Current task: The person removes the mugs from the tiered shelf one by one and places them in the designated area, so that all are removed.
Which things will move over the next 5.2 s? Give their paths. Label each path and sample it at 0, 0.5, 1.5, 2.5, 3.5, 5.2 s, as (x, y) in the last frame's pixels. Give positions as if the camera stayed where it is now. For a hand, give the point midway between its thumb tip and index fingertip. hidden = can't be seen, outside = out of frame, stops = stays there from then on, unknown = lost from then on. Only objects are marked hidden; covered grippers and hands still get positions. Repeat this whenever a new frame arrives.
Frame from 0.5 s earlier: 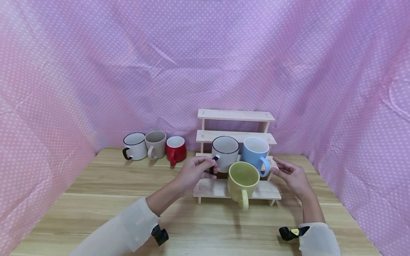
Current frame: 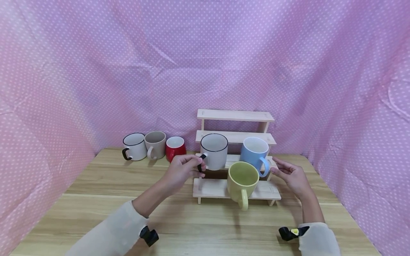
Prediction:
white mug with black rim and handle: (214, 151) (195, 146) (146, 145) (126, 160) (118, 165) (119, 164)
left hand: (201, 163) (181, 158) (131, 159) (109, 173) (98, 179) (94, 170)

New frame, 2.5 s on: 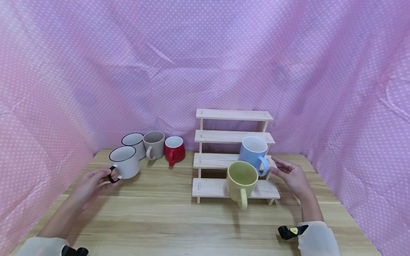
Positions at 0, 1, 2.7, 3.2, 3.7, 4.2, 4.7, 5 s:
white mug with black rim and handle: (125, 162) (118, 167) stops
left hand: (108, 175) (97, 181) (93, 172) (102, 154) (131, 148) (159, 143) (189, 143) (207, 146)

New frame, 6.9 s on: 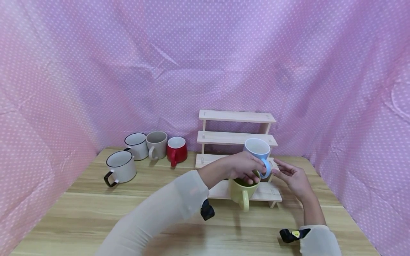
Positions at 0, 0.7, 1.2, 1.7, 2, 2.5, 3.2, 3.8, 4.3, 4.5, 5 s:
light blue mug: (258, 153) (256, 152) (255, 151) (259, 148) (263, 144) (260, 134) (225, 124) (185, 123) (163, 132) (159, 139) (158, 156)
left hand: (267, 173) (270, 166) (270, 160) (274, 161) (274, 159) (269, 151) (230, 139) (187, 135) (163, 146) (156, 152) (151, 168)

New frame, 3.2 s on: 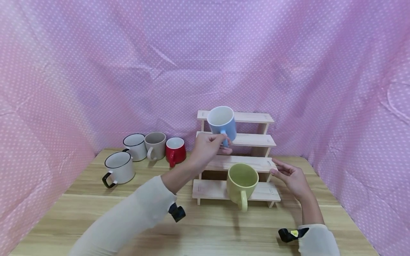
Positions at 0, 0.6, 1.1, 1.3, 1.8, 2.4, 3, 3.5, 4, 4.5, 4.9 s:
light blue mug: (222, 124) (182, 123) (161, 132) (156, 138) (156, 156) (151, 169) (144, 168) stops
left hand: (228, 139) (185, 135) (161, 146) (155, 153) (150, 168) (144, 181) (135, 183) (134, 182) (133, 170) (159, 161) (184, 167)

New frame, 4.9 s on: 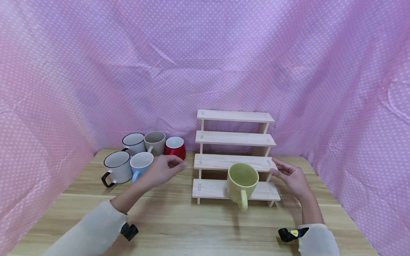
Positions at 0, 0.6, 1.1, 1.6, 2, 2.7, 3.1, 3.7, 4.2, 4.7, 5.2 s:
yellow-green mug: (242, 183) (242, 183) (242, 183) (242, 183) (243, 182) (238, 182) (236, 181) (229, 182) (211, 179) (187, 172) (173, 171)
left hand: (184, 167) (216, 189) (235, 208) (243, 213) (245, 211) (228, 199) (221, 194) (208, 192) (188, 189) (164, 185) (151, 183)

